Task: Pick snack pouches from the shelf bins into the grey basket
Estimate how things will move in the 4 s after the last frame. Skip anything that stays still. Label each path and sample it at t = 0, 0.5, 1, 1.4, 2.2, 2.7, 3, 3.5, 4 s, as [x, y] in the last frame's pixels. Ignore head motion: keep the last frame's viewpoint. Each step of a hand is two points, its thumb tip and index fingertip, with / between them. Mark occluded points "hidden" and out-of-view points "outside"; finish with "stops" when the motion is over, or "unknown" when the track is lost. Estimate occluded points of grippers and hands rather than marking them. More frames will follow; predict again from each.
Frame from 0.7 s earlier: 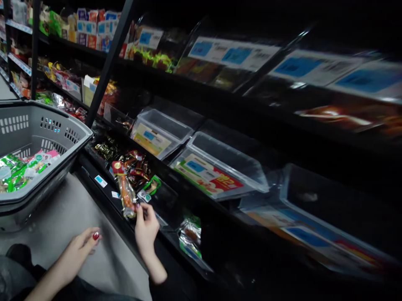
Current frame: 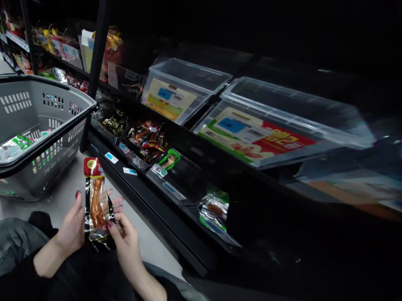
red-topped black snack pouch: [97, 203] [106, 214] [96, 196] [98, 198] [100, 202] [95, 199] [92, 204] [100, 203] [95, 205]
red-topped black snack pouch: hidden hidden hidden hidden hidden [110, 201] [107, 212] [117, 197] [104, 205]
left hand: [84, 192]/[111, 193] [111, 213]/[106, 212] [101, 202]/[103, 191] [102, 201]/[102, 193] [102, 201]/[104, 191] [105, 203]/[109, 203] [102, 199]/[107, 202] [112, 211]/[114, 203] [108, 206]/[110, 207]
right hand: [109, 221]/[107, 226] [98, 232]/[99, 245] [114, 214]/[107, 216] [131, 145]/[134, 137] [146, 136]/[144, 131] [120, 215]/[124, 212] [123, 212]/[123, 215] [123, 224]/[118, 210] [118, 220]/[115, 215]

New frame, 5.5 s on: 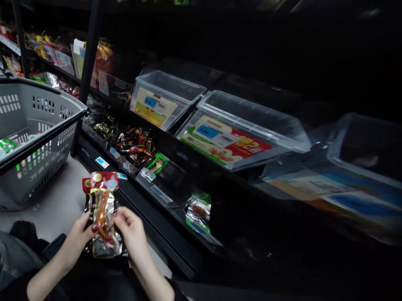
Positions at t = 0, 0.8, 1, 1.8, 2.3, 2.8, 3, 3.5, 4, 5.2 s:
red-topped black snack pouch: [90, 207] [84, 204] [78, 201] [83, 197] [78, 197] [88, 225] [94, 213] [86, 209] [80, 204] [88, 217]
red-topped black snack pouch: [105, 215] [97, 212] [92, 211] [104, 197] [102, 193] [102, 212] [101, 212] [97, 212] [94, 213] hidden
red-topped black snack pouch: hidden [138, 136] [143, 147] [97, 222] [92, 228] [107, 238] [106, 230] [103, 219] [141, 220] [95, 224]
left hand: [98, 219]/[103, 211] [94, 209]/[100, 200] [89, 203]/[98, 205] [95, 209]/[98, 216] [89, 205]/[94, 204] [83, 201]/[99, 221] [105, 230]/[109, 235] [102, 222]/[104, 216] [89, 205]/[97, 207] [96, 228]/[97, 204]
right hand: [113, 212]/[112, 219] [140, 138]/[142, 137] [159, 144]/[157, 143] [105, 226]/[109, 230] [96, 225]/[106, 234] [126, 223]/[116, 222] [125, 219]/[113, 219] [109, 214]/[111, 214] [135, 207]/[128, 212] [129, 176]/[130, 180]

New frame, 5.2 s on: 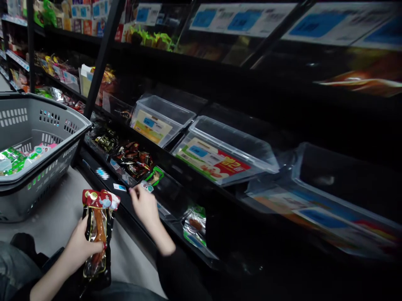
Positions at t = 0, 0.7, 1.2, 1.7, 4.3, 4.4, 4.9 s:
red-topped black snack pouch: [91, 230] [91, 235] [90, 235] [96, 244] [103, 246] [102, 249] [97, 233]
red-topped black snack pouch: hidden [139, 160] [123, 250] [113, 246] [111, 257] [112, 256] [106, 238]
left hand: [100, 241]/[100, 217] [100, 233]/[102, 229] [98, 222]/[104, 233] [111, 241]/[116, 249] [112, 244]/[116, 253] [116, 255]/[116, 262] [108, 235]/[112, 235]
right hand: [130, 189]/[131, 193] [152, 159]/[151, 158] [135, 210]/[131, 206] [124, 208]/[122, 207] [123, 219]/[119, 212] [121, 219]/[117, 210] [105, 229]/[108, 230]

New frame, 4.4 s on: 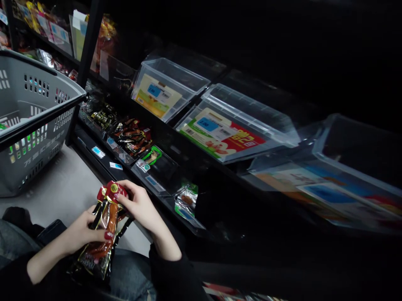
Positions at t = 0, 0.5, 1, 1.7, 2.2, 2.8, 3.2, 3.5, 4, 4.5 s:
red-topped black snack pouch: [96, 222] [92, 207] [90, 208] [90, 216] [89, 208] [94, 203] [93, 200] [95, 200] [97, 209] [93, 210]
red-topped black snack pouch: [106, 227] [101, 211] hidden hidden hidden hidden hidden hidden hidden hidden
left hand: [111, 227]/[111, 232] [103, 208]/[107, 209] [98, 206]/[87, 181] [97, 209]/[96, 206] [98, 203]/[95, 199] [97, 200]/[95, 199] [95, 201]/[94, 199] [96, 204]/[95, 200] [101, 212]/[100, 206] [100, 203]/[103, 200]
right hand: [117, 193]/[113, 185] [100, 203]/[103, 204] unknown

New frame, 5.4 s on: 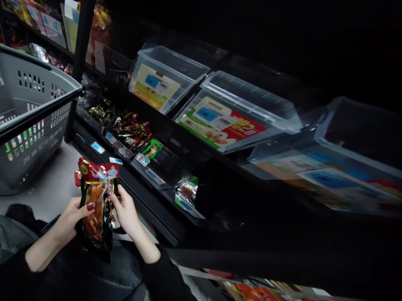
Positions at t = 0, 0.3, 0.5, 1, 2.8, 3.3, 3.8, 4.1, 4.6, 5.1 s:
red-topped black snack pouch: [95, 206] [95, 206] [96, 204] [89, 201] [89, 204] [87, 208] [88, 207] [89, 207] [87, 207] [94, 214]
left hand: [96, 207]/[100, 205] [97, 204]/[100, 204] [99, 200]/[103, 197] [93, 193]/[101, 192] [96, 196]/[85, 180] [96, 195]/[93, 185] [89, 188]/[86, 183] [88, 187]/[86, 182] [92, 193]/[86, 183] [90, 201]/[94, 189]
right hand: [109, 192]/[107, 195] [108, 193]/[107, 201] [114, 192]/[113, 193] [115, 195]/[120, 192] [92, 215]/[95, 192] [89, 216]/[102, 190] [135, 194]/[120, 181] [145, 192]/[116, 184] [140, 189]/[126, 176] [118, 188]/[114, 198]

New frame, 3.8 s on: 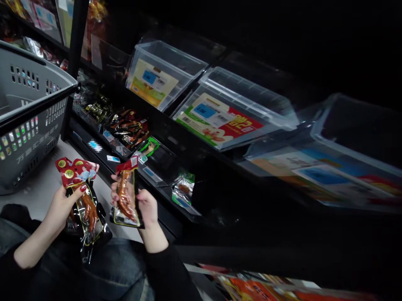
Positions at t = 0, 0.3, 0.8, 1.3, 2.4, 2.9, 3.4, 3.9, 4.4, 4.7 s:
red-topped black snack pouch: [84, 206] [85, 206] [83, 206] [90, 213] [84, 203] [82, 201] [81, 207] [83, 206] [88, 204] [91, 203]
left hand: [85, 186]/[82, 182] [84, 186]/[82, 181] [88, 191]/[82, 182] [86, 200]/[90, 187] [90, 191]/[89, 189] [88, 192]/[87, 189] [87, 199]/[86, 189] [87, 199]/[84, 189] [92, 192]/[93, 189] [87, 186]/[92, 188]
right hand: [132, 192]/[116, 179] [142, 190]/[113, 182] [136, 186]/[123, 174] [115, 186]/[111, 196] [88, 222]/[90, 202] [117, 191]/[114, 190] [107, 193]/[102, 191] [109, 193]/[102, 201] [99, 201]/[97, 198] [105, 197]/[103, 201]

